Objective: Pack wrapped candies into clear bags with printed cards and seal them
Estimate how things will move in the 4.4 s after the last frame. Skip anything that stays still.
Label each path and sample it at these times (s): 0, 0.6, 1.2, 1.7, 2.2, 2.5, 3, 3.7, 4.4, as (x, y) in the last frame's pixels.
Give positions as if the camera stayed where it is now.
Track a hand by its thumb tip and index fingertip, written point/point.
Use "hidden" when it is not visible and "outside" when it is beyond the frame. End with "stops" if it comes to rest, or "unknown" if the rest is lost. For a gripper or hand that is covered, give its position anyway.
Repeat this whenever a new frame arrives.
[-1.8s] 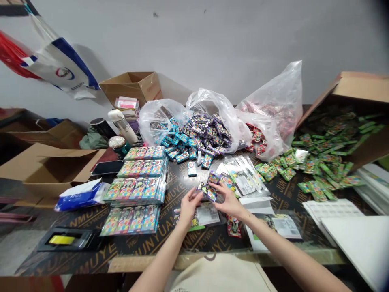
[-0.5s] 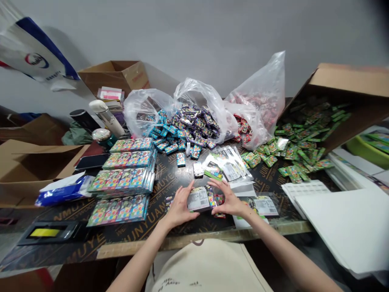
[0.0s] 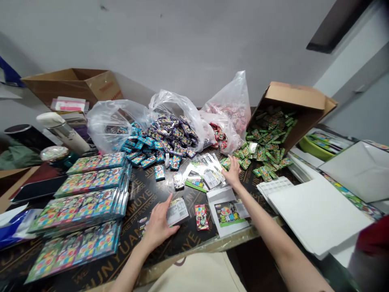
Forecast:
clear bag with printed card: (167, 217) (150, 232) (150, 232) (158, 227) (167, 222) (165, 218) (146, 233) (167, 220) (174, 209)
red wrapped candy: (201, 217) (202, 219) (185, 222) (188, 204) (187, 213) hidden hidden hidden hidden
green wrapped candy: (227, 163) (201, 186) (197, 186) (197, 186) (197, 186) (197, 186) (182, 204) (192, 207) hidden
left hand: (176, 225)/(172, 196) (203, 235)/(205, 203) (188, 214)/(184, 209) (179, 225)/(175, 203) (176, 233)/(173, 198) (177, 228)/(170, 196) (177, 205)/(183, 207) (171, 235)/(171, 201) (176, 213)/(167, 195)
right hand: (222, 172)/(227, 159) (202, 191)/(201, 173) (188, 208)/(184, 194) (190, 217)/(187, 192) (190, 229)/(187, 196) (190, 207)/(189, 187) (185, 219)/(191, 179) (194, 219)/(190, 193) (189, 196)/(195, 176)

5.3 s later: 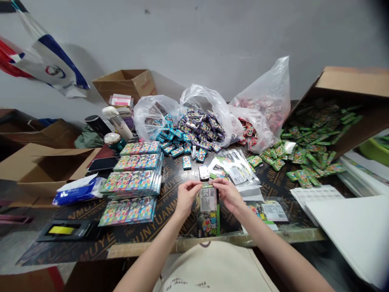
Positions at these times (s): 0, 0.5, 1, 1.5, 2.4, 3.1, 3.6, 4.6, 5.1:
clear bag with printed card: (208, 210) (209, 211) (211, 210) (211, 210) (211, 211) (210, 213) (209, 214) (196, 201) (192, 193)
left hand: (203, 185)/(203, 184) (206, 187)/(204, 189) (206, 192)/(213, 190) (209, 192)/(210, 194) (209, 192)/(216, 188) (205, 195)/(205, 197) (210, 195)/(205, 198) (193, 222)/(209, 202) (211, 205)/(214, 195)
right hand: (214, 184)/(213, 182) (213, 184)/(213, 186) (243, 179)/(239, 175) (254, 188)/(252, 187) (255, 186)/(254, 187) (211, 189)/(214, 189) (207, 192)/(211, 192) (257, 188)/(257, 186) (253, 184)/(255, 184)

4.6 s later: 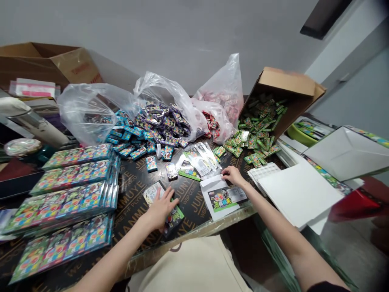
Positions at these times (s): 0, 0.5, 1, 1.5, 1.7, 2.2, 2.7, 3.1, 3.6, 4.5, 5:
clear bag with printed card: (163, 206) (156, 199) (171, 213) (168, 216) (168, 217) (166, 219) (165, 217) (67, 250) (45, 258) (53, 251) (53, 251)
clear bag with printed card: hidden hidden hidden hidden hidden hidden hidden (195, 164) (201, 158) (160, 186) (164, 206)
left hand: (162, 229)/(178, 203) (177, 208)/(180, 196) (167, 193)/(169, 188) (165, 194)/(167, 193) (165, 195)/(166, 194) (162, 199)/(163, 196) (167, 203)/(163, 195) (94, 254)/(106, 233) (87, 250)/(97, 227) (146, 188)/(167, 179) (161, 207)/(173, 196)
right hand: (222, 178)/(222, 175) (218, 175)/(221, 174) (220, 175)/(219, 176) (220, 181)/(219, 185) (206, 174)/(205, 175) (161, 192)/(168, 191) (164, 185)/(167, 179) (193, 170)/(200, 156) (207, 156)/(208, 152) (164, 199)/(173, 187) (167, 198)/(175, 171)

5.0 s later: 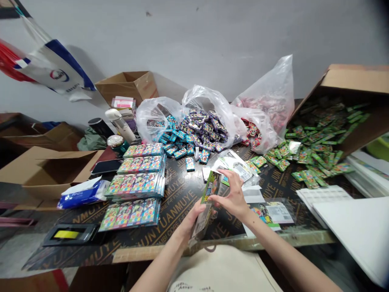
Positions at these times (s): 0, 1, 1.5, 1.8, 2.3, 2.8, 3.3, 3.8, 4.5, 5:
clear bag with printed card: (207, 203) (211, 214) (210, 195) (210, 197) (215, 212) (219, 215) (221, 216) (198, 205) (196, 213) (196, 216)
blue wrapped candy: (190, 164) (190, 164) (190, 164) (190, 164) (190, 164) (190, 164) (190, 164) (190, 164) (187, 170) (189, 188)
left hand: (205, 203)/(214, 196) (209, 200)/(211, 201) (212, 206)/(209, 197) (208, 199)/(207, 191) (203, 187)/(210, 187) (214, 199)/(214, 195) (215, 207)/(218, 206) (181, 195)/(179, 192) (208, 224)/(202, 198) (193, 191)/(195, 197)
right hand: (210, 197)/(218, 173) (211, 190)/(210, 193) (216, 205)/(212, 196) (216, 204)/(213, 190) (223, 184)/(217, 185) (226, 192)/(222, 189) (227, 198)/(224, 198) (212, 212)/(210, 204) (187, 177)/(181, 159) (202, 200)/(198, 182)

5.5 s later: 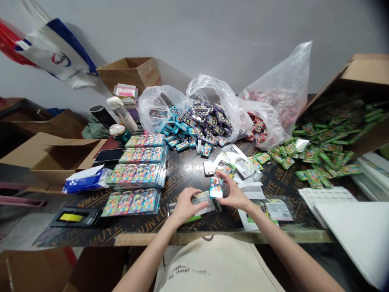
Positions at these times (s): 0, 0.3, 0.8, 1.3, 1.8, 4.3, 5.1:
clear bag with printed card: (196, 205) (197, 203) (197, 195) (197, 203) (193, 205) (204, 200) (188, 206)
blue wrapped candy: (216, 187) (224, 193) (216, 191) hidden hidden hidden hidden
purple wrapped candy: (208, 168) (208, 168) (208, 168) (207, 170) (204, 192) hidden hidden
red wrapped candy: hidden hidden hidden hidden hidden (249, 142) (217, 191)
left hand: (209, 205)/(206, 195) (202, 215)/(203, 185) (200, 207)/(197, 178) (201, 217)/(204, 188) (204, 184)/(203, 191) (204, 205)/(208, 190) (222, 191)/(224, 190)
right hand: (219, 197)/(216, 172) (225, 203)/(220, 182) (220, 199)/(223, 176) (210, 177)/(204, 163) (211, 204)/(209, 175) (249, 149)/(247, 141) (221, 206)/(219, 175)

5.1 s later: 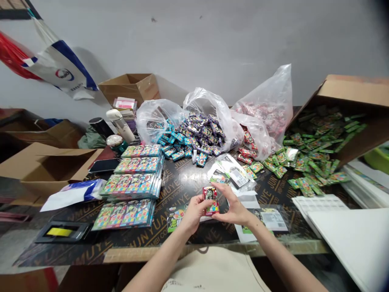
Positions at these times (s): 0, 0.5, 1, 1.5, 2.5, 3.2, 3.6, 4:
clear bag with printed card: (181, 217) (181, 217) (189, 215) (199, 212) (192, 212) (183, 217) (193, 214) (196, 213)
red wrapped candy: (210, 200) (212, 207) (218, 205) (220, 211) hidden hidden hidden hidden
green wrapped candy: (257, 167) (257, 167) (257, 167) (257, 167) (260, 167) (216, 200) (223, 200) (221, 210)
left hand: (215, 201)/(217, 200) (218, 206)/(212, 198) (214, 213)/(210, 198) (203, 225)/(203, 193) (206, 223)/(217, 211) (216, 197)/(212, 200) (213, 213)/(209, 197) (206, 228)/(207, 193)
right hand: (214, 216)/(212, 185) (213, 225)/(213, 192) (223, 216)/(218, 193) (223, 224)/(221, 194) (257, 172)/(259, 160) (220, 218)/(226, 184) (225, 214)/(226, 187) (225, 224)/(220, 195)

